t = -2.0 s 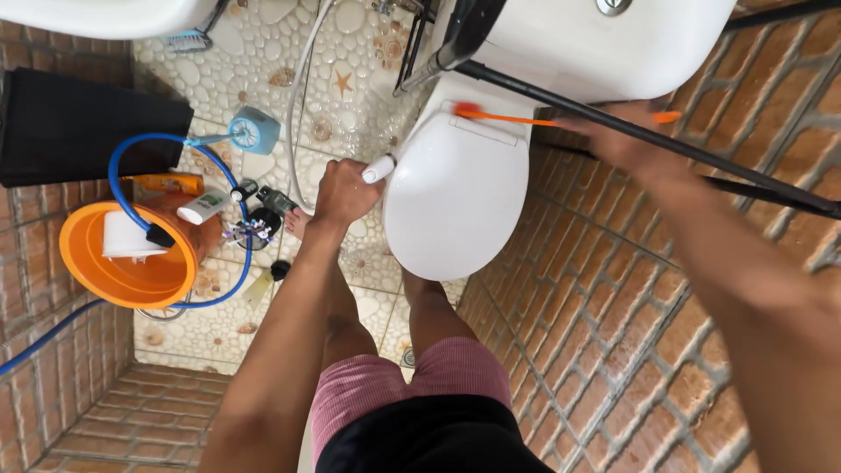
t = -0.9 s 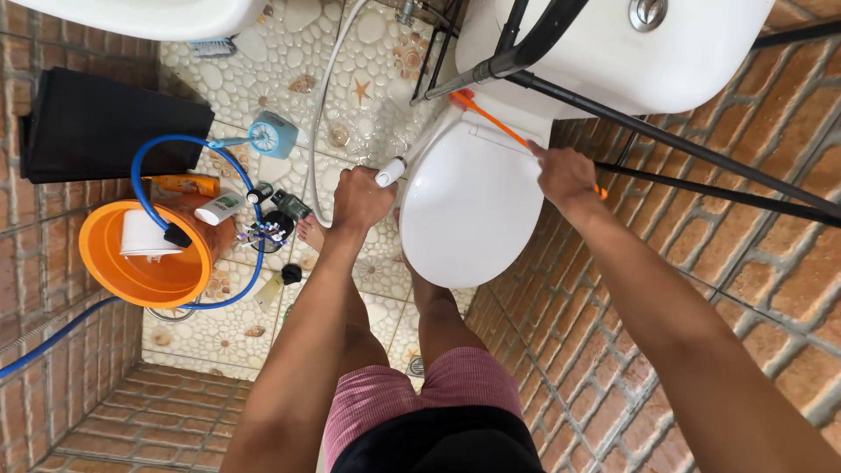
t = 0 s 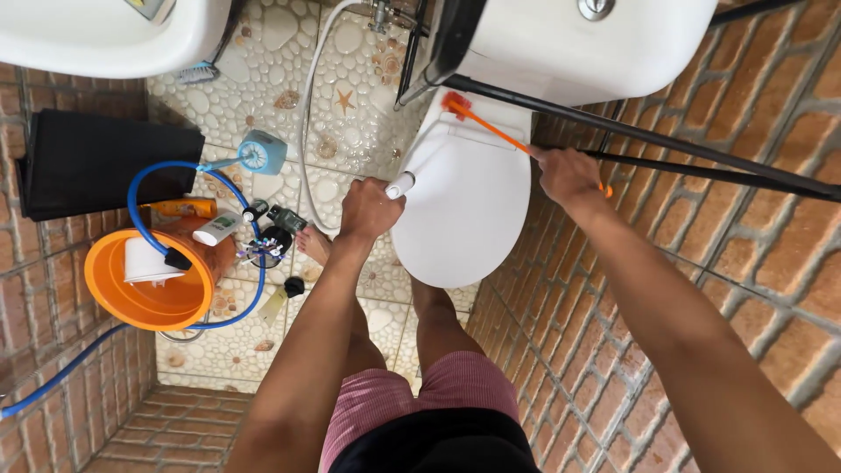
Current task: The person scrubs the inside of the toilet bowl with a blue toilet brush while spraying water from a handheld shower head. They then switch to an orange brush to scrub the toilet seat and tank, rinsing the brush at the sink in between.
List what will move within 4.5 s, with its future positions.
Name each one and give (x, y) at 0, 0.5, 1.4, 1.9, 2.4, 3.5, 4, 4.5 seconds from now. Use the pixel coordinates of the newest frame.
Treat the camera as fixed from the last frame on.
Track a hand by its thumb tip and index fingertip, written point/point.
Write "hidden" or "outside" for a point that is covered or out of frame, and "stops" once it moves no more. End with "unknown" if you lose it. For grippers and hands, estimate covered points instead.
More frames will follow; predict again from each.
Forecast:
orange long-handled brush: (526, 148) (549, 184) (554, 200) (538, 194) (509, 208) (492, 152) (441, 149) (507, 149)
white handheld sprayer: (397, 188) (429, 174) (463, 183) (465, 185) (442, 182) (368, 140) (341, 146) (330, 137)
left hand: (401, 197)/(391, 200) (433, 191)/(422, 194) (462, 198)/(454, 206) (464, 203)/(456, 209) (443, 199)/(437, 205) (374, 154)/(366, 163) (349, 158)/(331, 177) (336, 155)/(314, 172)
right hand: (548, 170)/(531, 166) (555, 204)/(553, 204) (563, 225)/(556, 209) (539, 236)/(536, 213) (499, 241)/(506, 221) (486, 165)/(483, 158) (439, 175)/(443, 147) (491, 164)/(491, 151)

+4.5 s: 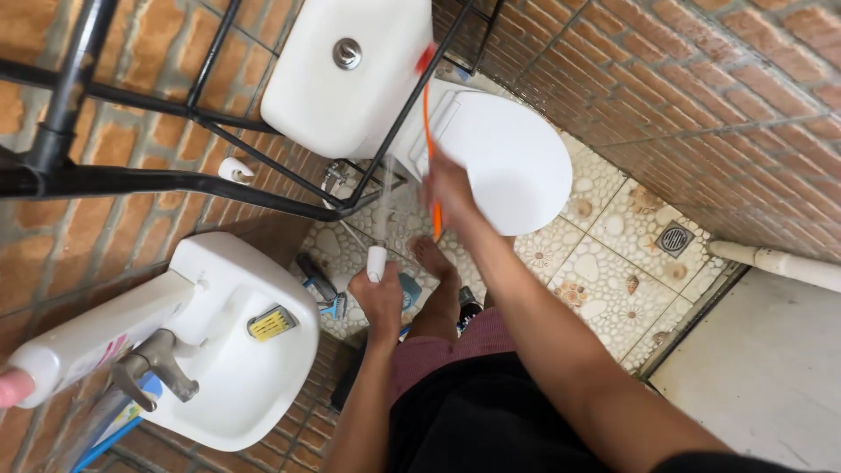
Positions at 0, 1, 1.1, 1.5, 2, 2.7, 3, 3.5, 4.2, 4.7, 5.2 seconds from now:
orange long-handled brush: (430, 142) (414, 56) (383, 122) (398, 159) (436, 195) (434, 147) (425, 171) (439, 194) (430, 207) (434, 201) (477, 174)
white handheld sprayer: (376, 265) (382, 226) (380, 236) (385, 274) (389, 256) (377, 232) (372, 242) (386, 258) (389, 270) (382, 272) (393, 258)
left hand: (388, 266)/(392, 285) (398, 224)/(407, 241) (399, 231)/(408, 247) (400, 265)/(409, 279) (400, 254)/(407, 269) (386, 240)/(393, 252) (378, 250)/(382, 263) (389, 258)/(396, 271) (392, 275)/(391, 276) (383, 279)/(388, 281) (394, 256)/(401, 271)
right hand: (434, 160)/(428, 152) (452, 117)/(438, 96) (442, 160)/(421, 132) (443, 170)/(422, 162) (484, 224)/(462, 203) (442, 166)/(437, 156) (428, 207)/(434, 200) (448, 192)/(459, 200) (441, 226)/(438, 207) (446, 215)/(440, 200) (502, 181)/(486, 170)

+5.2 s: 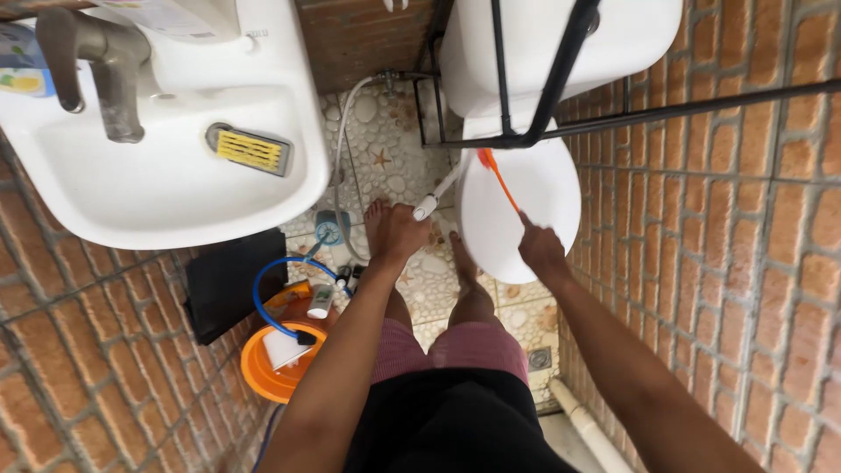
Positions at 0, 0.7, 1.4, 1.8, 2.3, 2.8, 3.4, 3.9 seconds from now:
orange long-handled brush: (515, 206) (549, 136) (557, 133) (573, 133) (639, 139) (588, 141) (605, 173) (612, 190)
white handheld sprayer: (424, 209) (449, 212) (457, 206) (462, 203) (465, 204) (473, 203) (509, 193) (502, 196)
left hand: (429, 209)/(417, 225) (456, 224)/(449, 232) (465, 210)/(462, 219) (468, 215)/(466, 225) (472, 213)/(467, 224) (479, 215)/(471, 228) (512, 208)/(506, 214) (507, 211)/(499, 216)
right hand: (529, 230)/(522, 210) (571, 140)/(549, 135) (565, 127)/(548, 117) (602, 135)/(560, 134) (659, 147)/(618, 135) (603, 147)/(575, 141) (616, 190)/(602, 179) (624, 209)/(611, 192)

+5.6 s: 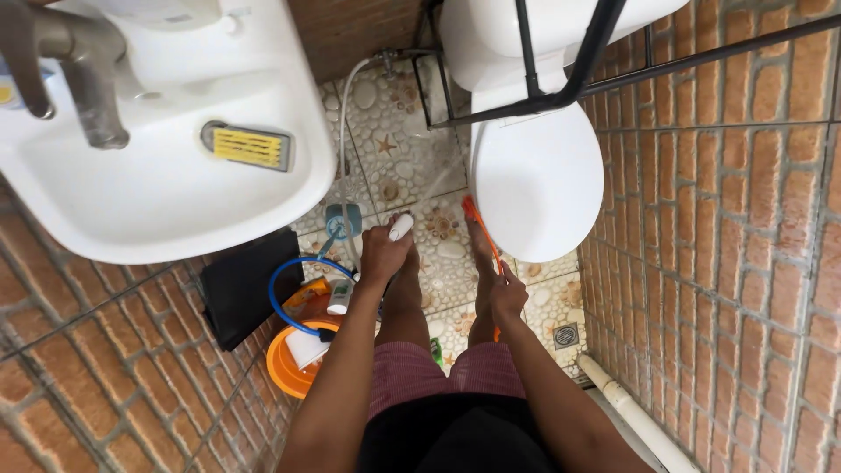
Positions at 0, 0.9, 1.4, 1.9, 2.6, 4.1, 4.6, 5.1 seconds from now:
orange long-handled brush: (495, 260) (503, 158) (593, 300) (586, 318) (470, 217) (272, 141) stops
white handheld sprayer: (399, 229) (398, 141) outside outside outside stops
left hand: (404, 231)/(403, 248) (418, 136)/(396, 124) outside outside (283, 332)/(288, 342) (172, 166)/(201, 169) (143, 132)/(173, 120) (117, 160)/(152, 128)
right hand: (500, 276)/(500, 263) (510, 176)/(511, 165) (593, 324)/(600, 300) (587, 350)/(579, 332) (514, 266)/(498, 249) (172, 149)/(189, 151) (203, 141)/(202, 137) (216, 147)/(208, 132)

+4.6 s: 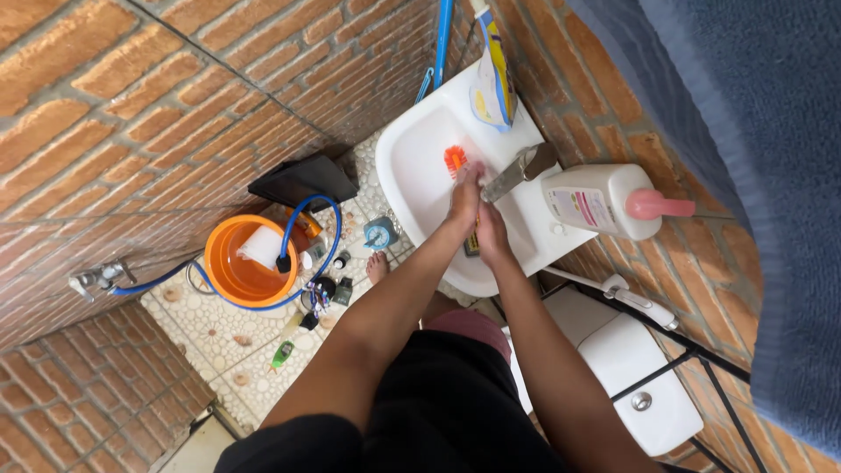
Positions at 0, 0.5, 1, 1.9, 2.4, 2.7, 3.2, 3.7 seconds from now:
black rectangular shelf panel: (304, 181) (304, 181) (304, 181) (304, 181) (297, 177) (293, 184) (270, 252) (192, 418)
metal faucet lever: (539, 160) (539, 160) (532, 163) (511, 171) (511, 171) (511, 171) (511, 171) hidden
left hand: (474, 166)/(480, 173) (454, 157)/(471, 159) (529, 173)/(499, 167) (304, 204)/(310, 212) (282, 177)/(280, 179) (287, 191)/(283, 195) (232, 286)/(216, 289) outside
right hand: (482, 208)/(478, 197) (479, 213)/(483, 201) (469, 218)/(475, 205) (544, 286)/(549, 279) unknown

